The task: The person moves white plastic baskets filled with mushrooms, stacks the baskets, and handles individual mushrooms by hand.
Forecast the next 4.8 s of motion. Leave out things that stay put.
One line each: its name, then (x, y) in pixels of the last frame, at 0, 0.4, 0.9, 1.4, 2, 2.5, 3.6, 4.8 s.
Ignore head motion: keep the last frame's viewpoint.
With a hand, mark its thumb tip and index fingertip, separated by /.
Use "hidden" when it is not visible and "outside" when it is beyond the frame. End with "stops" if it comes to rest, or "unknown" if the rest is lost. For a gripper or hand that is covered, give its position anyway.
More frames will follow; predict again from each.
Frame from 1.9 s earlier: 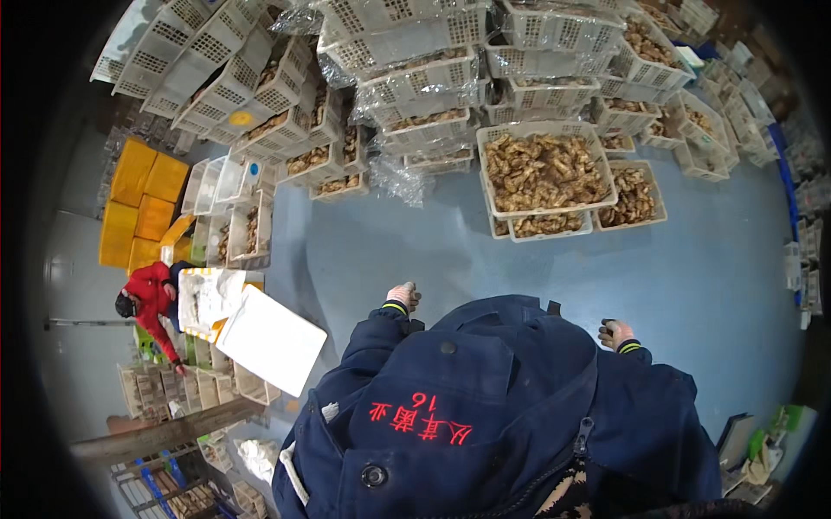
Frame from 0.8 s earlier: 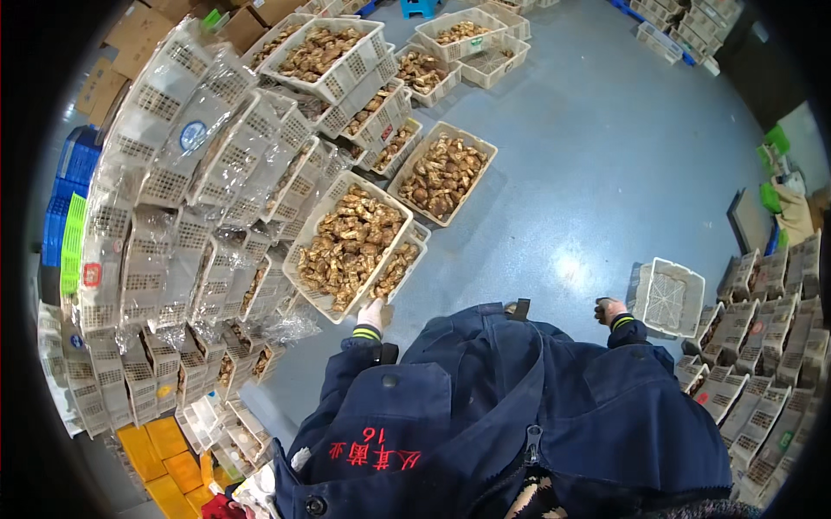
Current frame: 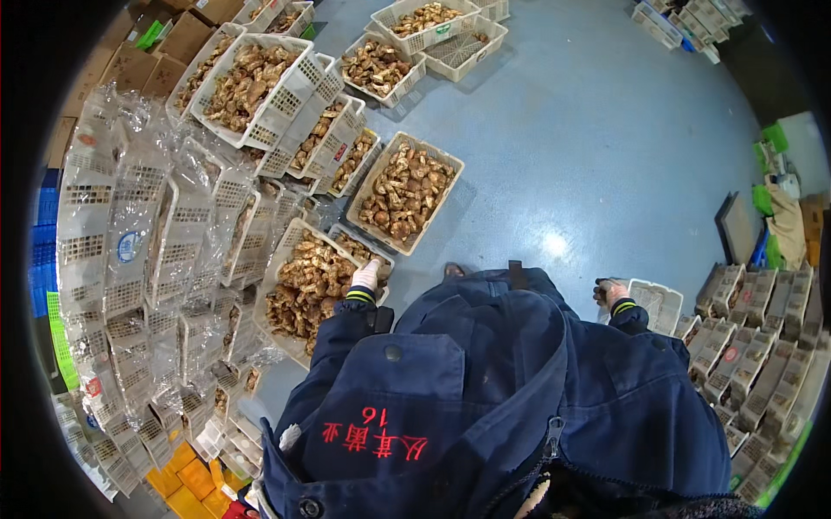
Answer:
white plastic basket of mushrooms: (249, 86) (249, 86) (249, 86) (249, 86) (249, 86) (249, 86) (269, 131) outside
left hand: (376, 260)/(381, 263) (395, 270)/(399, 274) (408, 290)/(414, 291) (421, 261)/(428, 262) (430, 268)/(439, 267) (356, 303)/(354, 310) (353, 324)/(349, 322) (380, 80)/(361, 85)
right hand: (598, 282)/(595, 282) (610, 231)/(610, 234) (589, 185)/(584, 187) (557, 119)/(557, 123) (511, 109)/(506, 114) (487, 88)/(485, 91) (324, 147)/(333, 145) (501, 35)/(505, 41)

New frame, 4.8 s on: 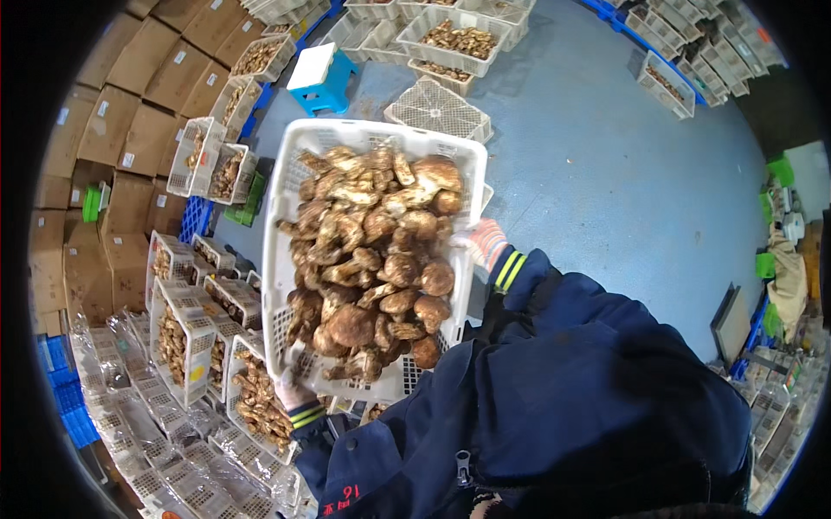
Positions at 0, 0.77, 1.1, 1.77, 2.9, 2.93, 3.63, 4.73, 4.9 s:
white plastic basket of mushrooms: (374, 253) (465, 179) (463, 187) (487, 141) (475, 138) stops
white plastic basket of mushrooms: (264, 402) (264, 402) (264, 402) (264, 402) (264, 402) (264, 402) (264, 402) (355, 403) (364, 405)
left hand: (292, 370)/(284, 347) (366, 212)/(363, 201) (380, 232)/(375, 221) (503, 258)/(493, 257) (525, 348)/(526, 343) (519, 357)/(520, 352) (450, 474)/(455, 470) (390, 461)/(391, 456) (407, 465)/(404, 461)
right hand: (452, 239)/(460, 241) (553, 208)/(553, 203) (554, 192)/(554, 191) (523, 117)/(525, 116) (542, 156)/(527, 147) (543, 159)/(528, 151) (463, 255)/(447, 250) (401, 324)/(402, 314) (410, 322)/(409, 316)

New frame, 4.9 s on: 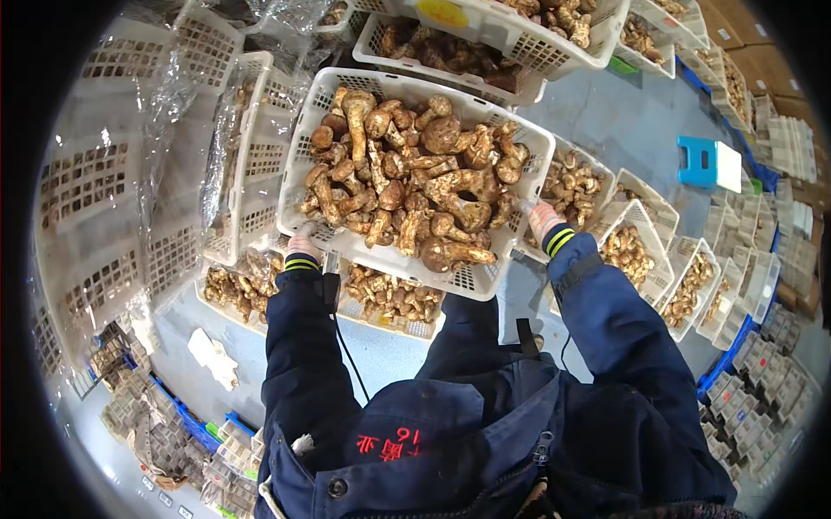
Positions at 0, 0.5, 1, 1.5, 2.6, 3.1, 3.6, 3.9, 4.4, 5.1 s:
white plastic basket of mushrooms: (413, 179) (459, 200) (398, 324) (217, 462) (320, 514) (362, 503) (353, 488) stops
left hand: (314, 230)/(315, 224) (329, 253)/(335, 243) (300, 263)/(306, 253) (187, 380)/(189, 380) (289, 483)/(291, 482) (304, 486)/(305, 481) (243, 474)/(242, 472) (174, 400)/(176, 401) (124, 328)/(131, 326) (103, 258)/(112, 258)
right hand: (516, 207)/(517, 200) (550, 243)/(545, 235) (468, 371)/(474, 359) (246, 465)/(250, 464) (332, 518)/(335, 516) (381, 500)/(384, 498) (331, 509)/(341, 511) (282, 496)/(292, 498) (185, 435)/(195, 432) (170, 443)/(183, 442)

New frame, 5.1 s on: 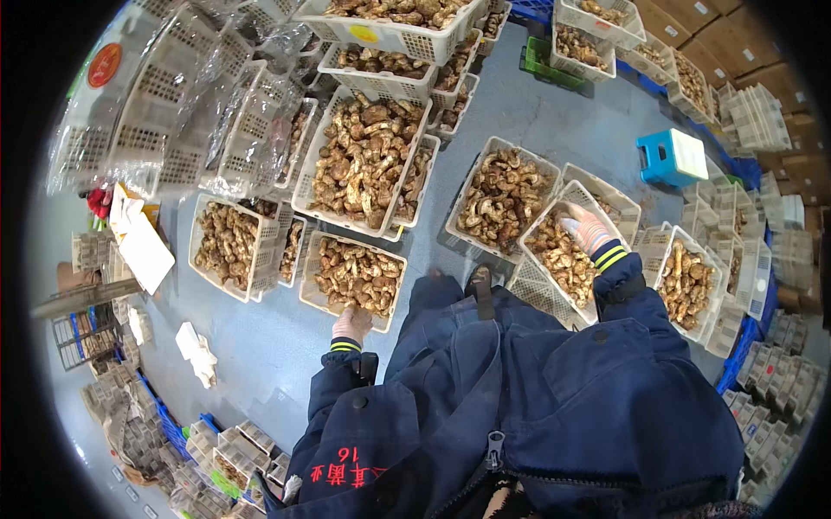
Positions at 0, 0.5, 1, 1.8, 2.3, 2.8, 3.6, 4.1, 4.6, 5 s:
white plastic basket of mushrooms: (364, 156) (364, 156) (364, 156) (370, 167) (355, 183) (332, 88) (329, 18) (342, 40) outside outside
left hand: (346, 309)/(356, 309) (336, 202)/(337, 204) (318, 216)/(323, 220) (318, 217)/(315, 218) (285, 274)/(290, 271) (236, 234)/(248, 226) (246, 81)/(257, 78) (262, 62)/(260, 57) (304, 235)/(312, 240) (320, 267)/(326, 265)
right hand: (560, 221)/(559, 204) (505, 154)/(508, 143) (440, 138)/(446, 129) (450, 150)/(450, 153) (423, 165)/(424, 167) (440, 67)/(446, 66) outside outside (485, 179)/(484, 177) (447, 218)/(447, 214)

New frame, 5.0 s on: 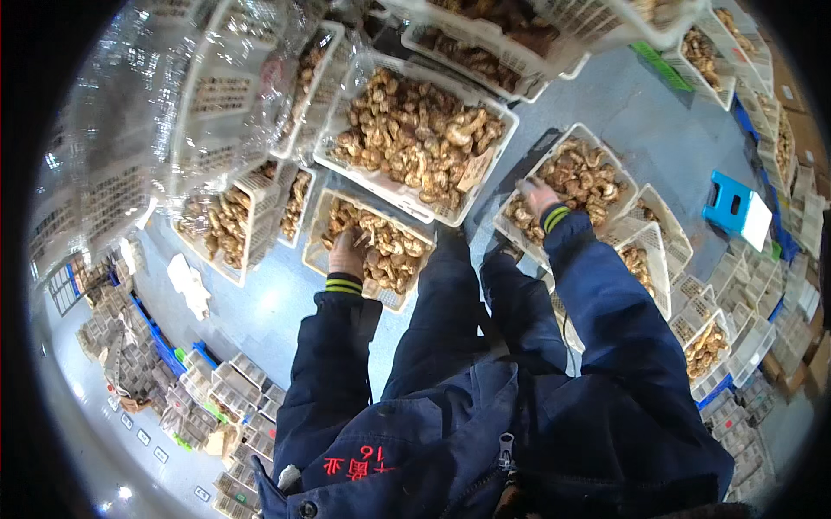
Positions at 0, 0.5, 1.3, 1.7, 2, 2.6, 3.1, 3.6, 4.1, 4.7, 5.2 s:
white mushroom basket with paper label: (415, 136) (422, 139) (443, 171) (553, 231) (641, 302) (684, 284) (754, 210) (768, 137) (698, 8) hidden outside
left hand: (345, 231)/(352, 227) (357, 191)/(363, 187) (350, 203)/(355, 205) (442, 251)/(449, 250) (575, 299)/(572, 293) (689, 228)/(677, 227) (737, 96)/(729, 100) (727, 36)/(723, 40) outside unknown
right hand: (527, 187)/(524, 179) (500, 151)/(502, 151) (534, 169)/(537, 172) (646, 284)/(643, 279) (672, 390)/(670, 384) (653, 404)/(653, 396) (729, 388)/(729, 380) (795, 318)/(792, 315) (777, 120)/(776, 121) unknown

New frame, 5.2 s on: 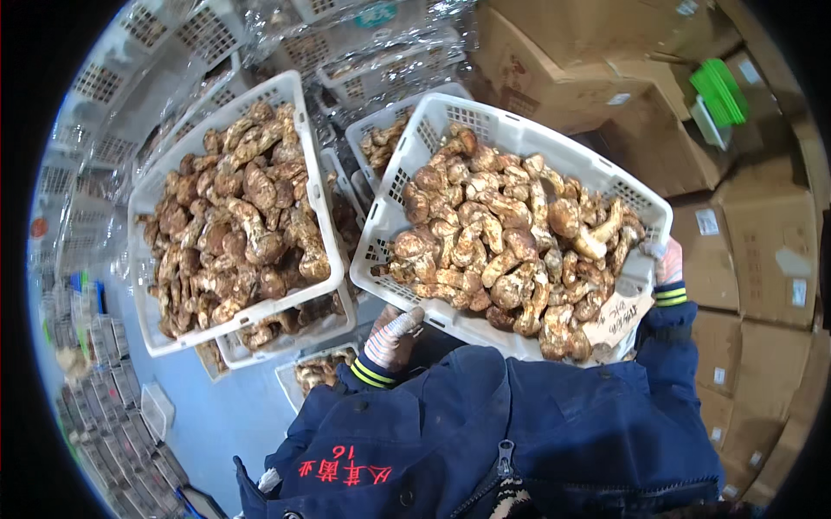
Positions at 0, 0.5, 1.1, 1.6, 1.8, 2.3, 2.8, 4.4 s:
white mushroom basket with paper label: (510, 234) (390, 367) (383, 364) (383, 364) (383, 364) (383, 364) hidden hidden
white and yellow basket of mushrooms: (658, 494) (658, 494) (658, 494) (658, 494) (658, 494) (658, 494) (658, 494) (255, 241)
left hand: (415, 313)/(421, 298) (283, 411)/(298, 398) (295, 411)/(314, 411) (276, 408)/(289, 408) (252, 393)/(264, 391) (186, 361)/(196, 359) (171, 356)/(177, 354) (237, 307)/(242, 305)
right hand: (644, 244)/(643, 237) (467, 430)/(473, 422) (475, 403)/(498, 388) (332, 439)/(334, 422) (265, 433)/(256, 414) (191, 368)/(190, 358) (209, 321)/(216, 314) (261, 267)/(267, 264)

